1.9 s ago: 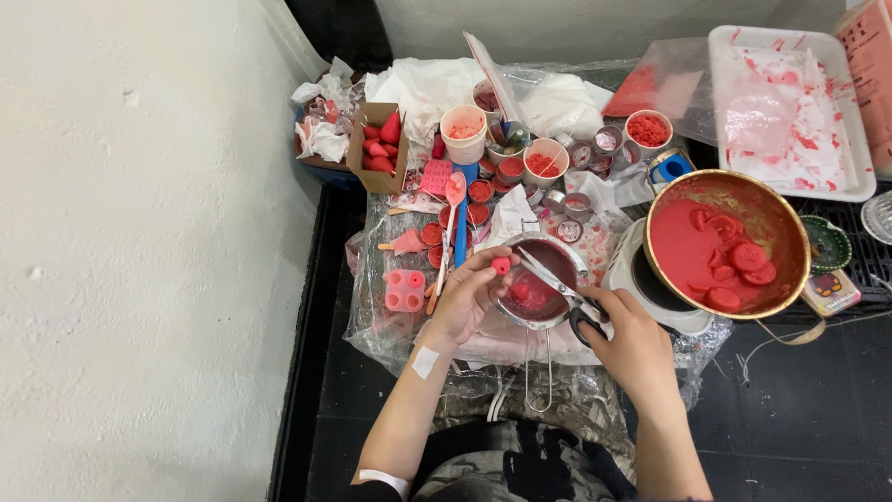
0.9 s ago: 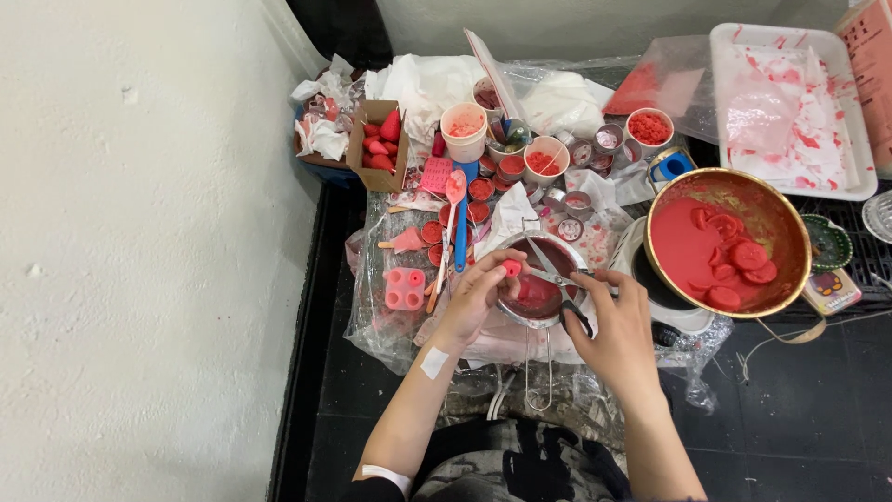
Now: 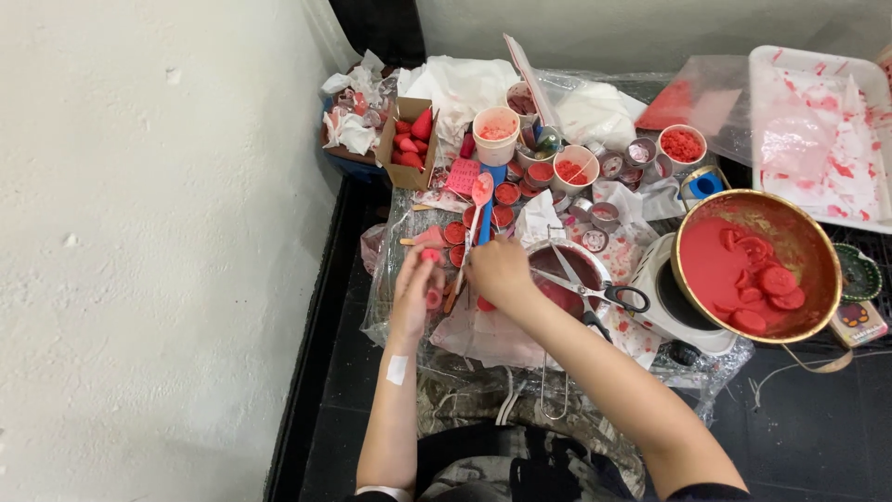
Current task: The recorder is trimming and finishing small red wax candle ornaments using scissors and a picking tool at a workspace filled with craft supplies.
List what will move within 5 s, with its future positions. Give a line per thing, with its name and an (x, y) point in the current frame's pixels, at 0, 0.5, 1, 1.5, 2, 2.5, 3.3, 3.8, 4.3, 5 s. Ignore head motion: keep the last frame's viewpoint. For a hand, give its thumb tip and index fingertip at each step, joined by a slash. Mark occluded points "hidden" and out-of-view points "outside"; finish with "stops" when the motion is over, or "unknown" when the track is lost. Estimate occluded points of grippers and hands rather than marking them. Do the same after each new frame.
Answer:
small red wax ornament: (431, 257) (460, 266) (478, 257) (490, 266) (499, 270) (501, 268) (509, 256) (553, 266) (537, 273) (549, 296)
thin metal picking tool: hidden hidden (576, 274) (565, 283) (558, 307) (548, 299) (533, 279) hidden hidden hidden
stack of white paper cups: (496, 137) (464, 142) (456, 155) stops
left hand: (426, 257)/(438, 252) (461, 276)/(463, 254) (475, 268)/(481, 246) (488, 277)/(496, 255) (497, 281)/(507, 258) (501, 277)/(507, 254) (501, 243)/(517, 253) (564, 264)/(568, 280) (561, 275)/(574, 263) (571, 305)/(588, 324)
right hand: (468, 270)/(484, 267) (472, 264)/(477, 260) (547, 271)/(547, 264) (542, 282)/(543, 274) (539, 298)/(538, 289) (535, 296)/(533, 288) (534, 289)/(534, 273) (561, 302)/(552, 316) (557, 288)/(551, 287) (553, 324)/(536, 297)

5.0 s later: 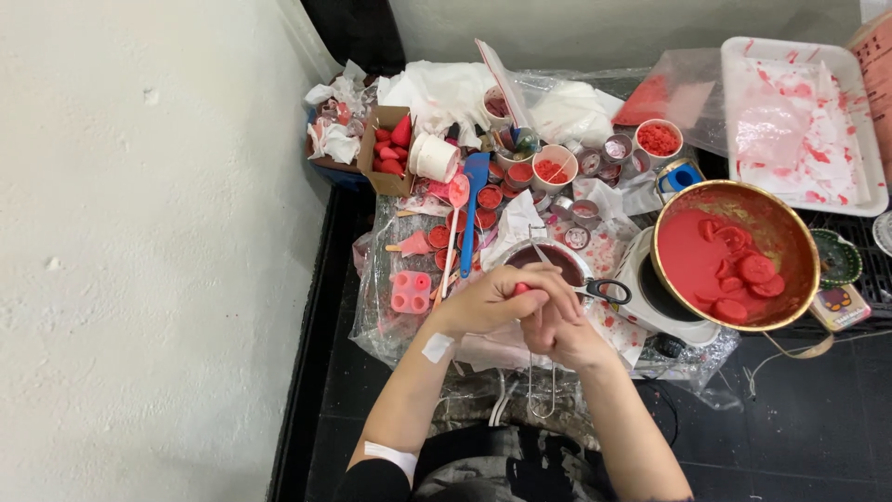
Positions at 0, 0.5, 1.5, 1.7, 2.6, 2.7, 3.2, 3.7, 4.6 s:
small red wax ornament: (523, 290) (552, 271) (548, 290) (545, 301) (528, 274) (525, 274) (494, 257) (515, 264) (528, 268)
thin metal picking tool: hidden hidden hidden hidden hidden hidden hidden (615, 287) (608, 314)
left hand: (544, 298)/(562, 316) (573, 263)/(584, 262) (563, 297)/(590, 305) (561, 320)/(592, 331) (552, 266)/(559, 261) (549, 263)/(557, 262) (520, 246)/(518, 242) (526, 273)/(522, 254) (543, 272)/(549, 251)
right hand: (534, 318)/(517, 292) (547, 279)/(543, 271) (555, 290)/(546, 308) (555, 302)/(560, 336) (533, 285)/(527, 272) (531, 285)/(524, 272) (546, 276)/(546, 256) (590, 276)/(584, 253) (560, 291)/(575, 286)

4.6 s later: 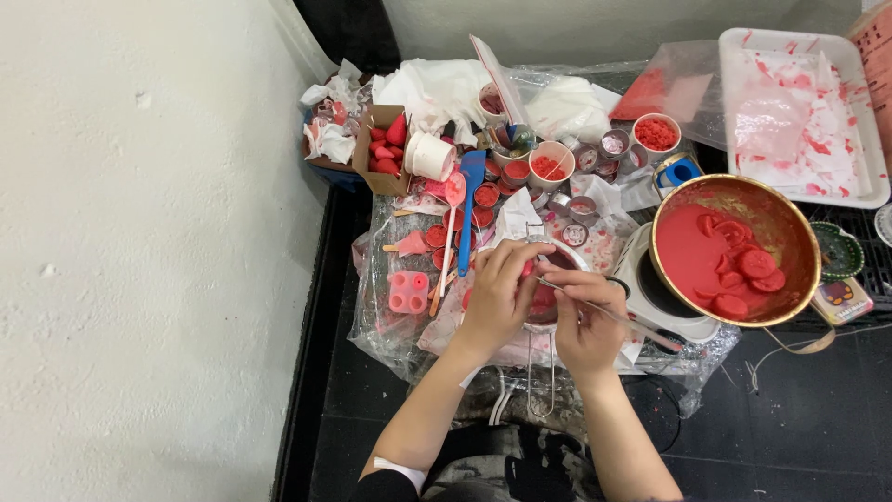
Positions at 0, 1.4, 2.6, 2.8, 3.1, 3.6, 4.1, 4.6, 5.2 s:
thin metal picking tool: (608, 312) (599, 331) (630, 316) (600, 299) (604, 301) (620, 322) (610, 333) (589, 290) (604, 300)
left hand: (542, 271)/(548, 250) (538, 276)/(549, 241) (521, 268)/(530, 248) (517, 271)/(529, 243) (525, 274)/(539, 254) (544, 279)/(556, 250) (541, 285)/(554, 258) (543, 282)/(540, 259) (538, 291)/(543, 263)
right hand: (559, 290)/(574, 285) (554, 288)/(569, 293) (580, 284)/(591, 281) (569, 282)/(577, 276) (561, 285)/(566, 279) (573, 296)/(586, 295) (561, 298)/(574, 301) (575, 288)/(589, 286) (576, 290)/(590, 291)

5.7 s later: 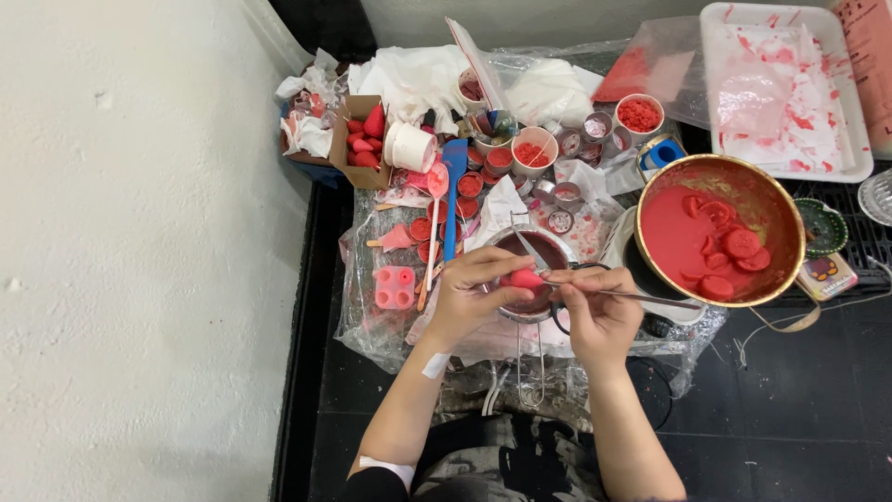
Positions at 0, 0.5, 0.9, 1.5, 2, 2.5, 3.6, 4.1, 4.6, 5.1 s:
small red wax ornament: (525, 279) (534, 280) (531, 270) (493, 250) (508, 259) (506, 260) (498, 246) (501, 246) (512, 250) (511, 259)
thin metal picking tool: (620, 294) (618, 290) (613, 300) (627, 264) (603, 302) (573, 273) (565, 309) (562, 305) (564, 299) (552, 281)
left hand: (529, 297)/(529, 258) (536, 291)/(539, 272) (524, 281)/(530, 254) (493, 263)/(495, 239) (507, 273)/(509, 247) (507, 274)/(504, 252) (477, 242)/(499, 233) (480, 244)/(500, 233) (501, 256)/(511, 239) (504, 251)/(526, 261)
right hand: (568, 284)/(582, 283) (571, 281)/(584, 281) (573, 283)/(586, 285) (593, 262)/(586, 264) (520, 275)/(557, 268) (531, 261)/(551, 259) (560, 289)/(553, 293) (558, 279)/(548, 288) (562, 271)/(547, 282) (573, 259)/(552, 272)

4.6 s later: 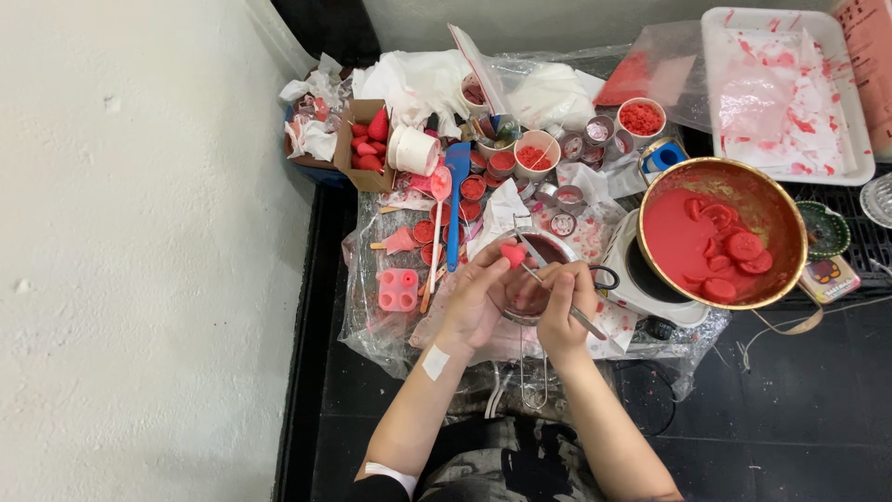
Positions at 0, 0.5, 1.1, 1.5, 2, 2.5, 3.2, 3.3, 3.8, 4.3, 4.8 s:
small red wax ornament: (513, 254) (512, 262) (504, 265) (476, 259) (473, 275) (494, 277) (509, 271) (511, 276) (497, 274) (516, 290) (500, 281)
thin metal picking tool: (564, 303) (553, 284) (539, 282) (525, 271) (528, 275) (545, 285) (540, 280) (539, 279) (535, 276) hidden hidden
left hand: (502, 260)/(512, 242) (505, 255)/(527, 265) (516, 245)/(538, 264) (508, 247)/(529, 263) (491, 246)/(519, 267) (522, 266)/(541, 279) (531, 260)/(534, 280) (532, 270)/(534, 282) (526, 263)/(529, 272) (534, 284)/(532, 288) (523, 262)/(532, 269)
right hand: (563, 275)/(548, 285) (573, 262)/(553, 275) (565, 261)/(546, 274) (549, 260)/(534, 269) (537, 269)/(530, 258) (553, 285)/(552, 305) (543, 284)/(529, 296) (538, 284)/(523, 295) (531, 289)/(529, 279) (543, 302)/(521, 301) (528, 292)/(525, 283)

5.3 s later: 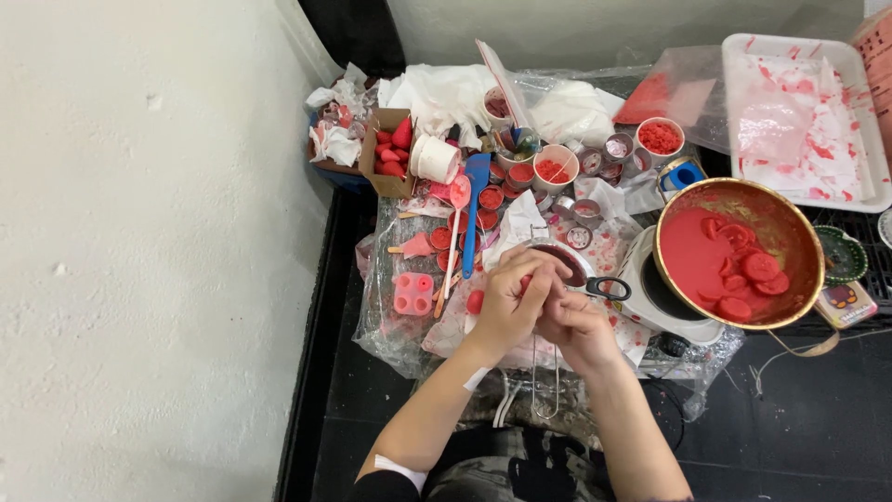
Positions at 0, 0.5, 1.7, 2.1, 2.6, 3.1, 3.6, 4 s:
small red wax ornament: (527, 283) (525, 283) (561, 303) (566, 302) (565, 300) (557, 299) (529, 261) (399, 216)
left hand: (548, 267)/(554, 290) (551, 270)/(552, 289) (579, 306)/(586, 291) (557, 298)/(588, 284) (573, 304)/(581, 290) (562, 310)/(575, 296) (540, 273)/(551, 264) (393, 220)/(408, 211)
right hand: (561, 304)/(555, 317) (552, 306)/(549, 312) (555, 298)/(545, 286) (561, 297)/(551, 282) (564, 299)/(554, 282) (569, 313)/(552, 297) (541, 286)/(535, 277) (526, 302)/(513, 308)

